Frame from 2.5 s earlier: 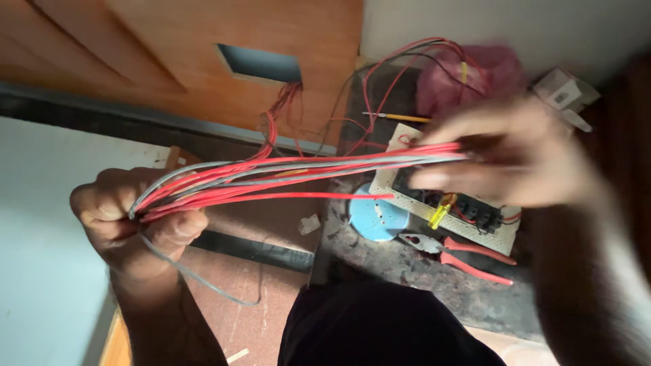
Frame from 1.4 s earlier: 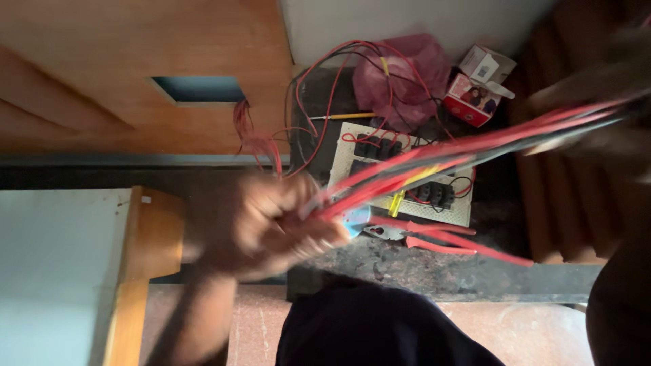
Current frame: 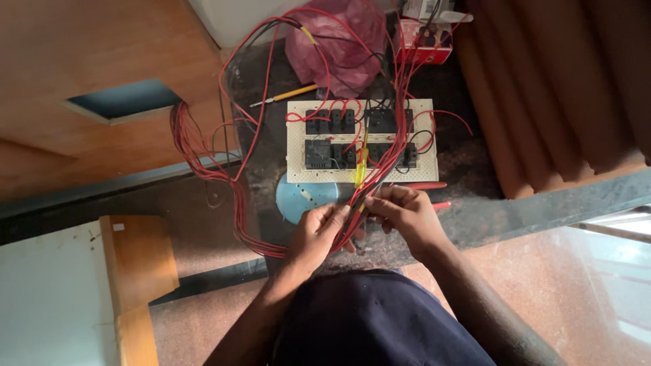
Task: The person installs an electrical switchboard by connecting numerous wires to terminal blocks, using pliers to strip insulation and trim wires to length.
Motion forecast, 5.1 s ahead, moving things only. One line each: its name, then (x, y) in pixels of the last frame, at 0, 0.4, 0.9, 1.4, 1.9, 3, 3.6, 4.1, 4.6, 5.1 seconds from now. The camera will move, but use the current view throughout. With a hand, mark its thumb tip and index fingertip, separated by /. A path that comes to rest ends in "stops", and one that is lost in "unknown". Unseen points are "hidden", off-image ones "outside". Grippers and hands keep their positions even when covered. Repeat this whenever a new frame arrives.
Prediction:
bundle of red, grey and black wires: (356, 201) (355, 191) (337, 189) (307, 170) (312, 163) (354, 59) (401, 132) (313, 166) (286, 191) (295, 175)
red wire pair with yellow tape: (360, 210) (360, 208) (360, 212) (346, 197) (382, 207) (397, 246) (477, 249) (393, 190) (375, 163) (325, 102)
left hand: (344, 209)/(357, 218) (343, 209)/(348, 216) (334, 206)/(340, 209) (314, 192)/(313, 199) (304, 184)/(322, 191) (345, 58)/(373, 72) (435, 139)/(436, 152) (251, 177)/(256, 173) (275, 231)/(264, 228) (294, 231)/(285, 224)
right hand: (371, 201)/(367, 206) (372, 194)/(368, 197) (369, 198)/(368, 204) (401, 187)/(430, 167) (405, 140)/(398, 146) (463, 270)/(453, 271) (542, 248)/(530, 246) (494, 160)/(486, 157) (485, 134)/(486, 135) (437, 57)/(426, 71)

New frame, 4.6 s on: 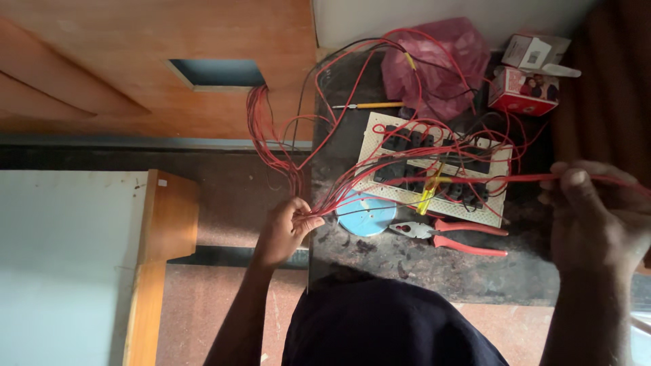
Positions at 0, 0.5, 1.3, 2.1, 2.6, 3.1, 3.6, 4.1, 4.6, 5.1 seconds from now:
bundle of red, grey and black wires: (341, 185) (363, 171) (363, 158) (387, 127) (425, 137) (463, 29) (401, 44) (381, 43) stops
red wire pair with yellow tape: (442, 180) (423, 109) (260, 73) (421, 151) (321, 127) (189, 150) (435, 210) (440, 215) (441, 211) (445, 209)
screwdriver with clear yellow handle: (429, 190) (429, 190) (429, 190) (429, 190) (429, 190) (429, 190) (429, 190) (434, 189) (482, 200) (416, 204)
red-handled pliers: (446, 235) (446, 235) (446, 235) (446, 235) (446, 235) (446, 235) (446, 235) (446, 235) (446, 235) (459, 229)
left hand: (322, 220)/(311, 214) (352, 223)/(342, 214) (222, 84)/(247, 88) (425, 210)/(454, 167) (398, 185)/(380, 140) (43, 143)/(84, 113) (450, 240)/(416, 239) (436, 216)/(401, 218) (445, 239)/(430, 234) (423, 219)/(430, 214)
right hand: (570, 178)/(572, 179) (554, 90)/(535, 102) (416, 167)/(407, 157) (469, 121)/(467, 111) (473, 149)/(477, 119) (590, 27)/(597, 18) (490, 101)/(508, 68) (434, 163)/(440, 172) (505, 172)/(488, 173) (444, 243)/(451, 221)

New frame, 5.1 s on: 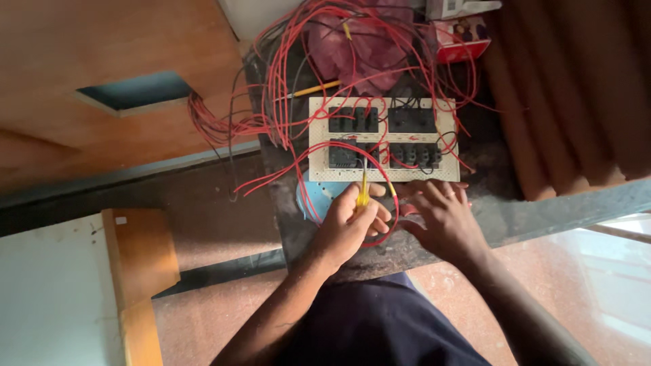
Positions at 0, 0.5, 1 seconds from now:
red wire pair with yellow tape: (392, 189) (372, 189) (372, 189)
screwdriver with clear yellow handle: (363, 191) (351, 176) (281, 190)
red-handled pliers: (412, 204) (459, 227) (304, 207)
left hand: (375, 203)/(382, 197) (354, 177)/(367, 193) (289, 192)/(301, 189)
right hand: (402, 221)/(404, 198) (459, 208)/(454, 209) (291, 199)/(294, 205)

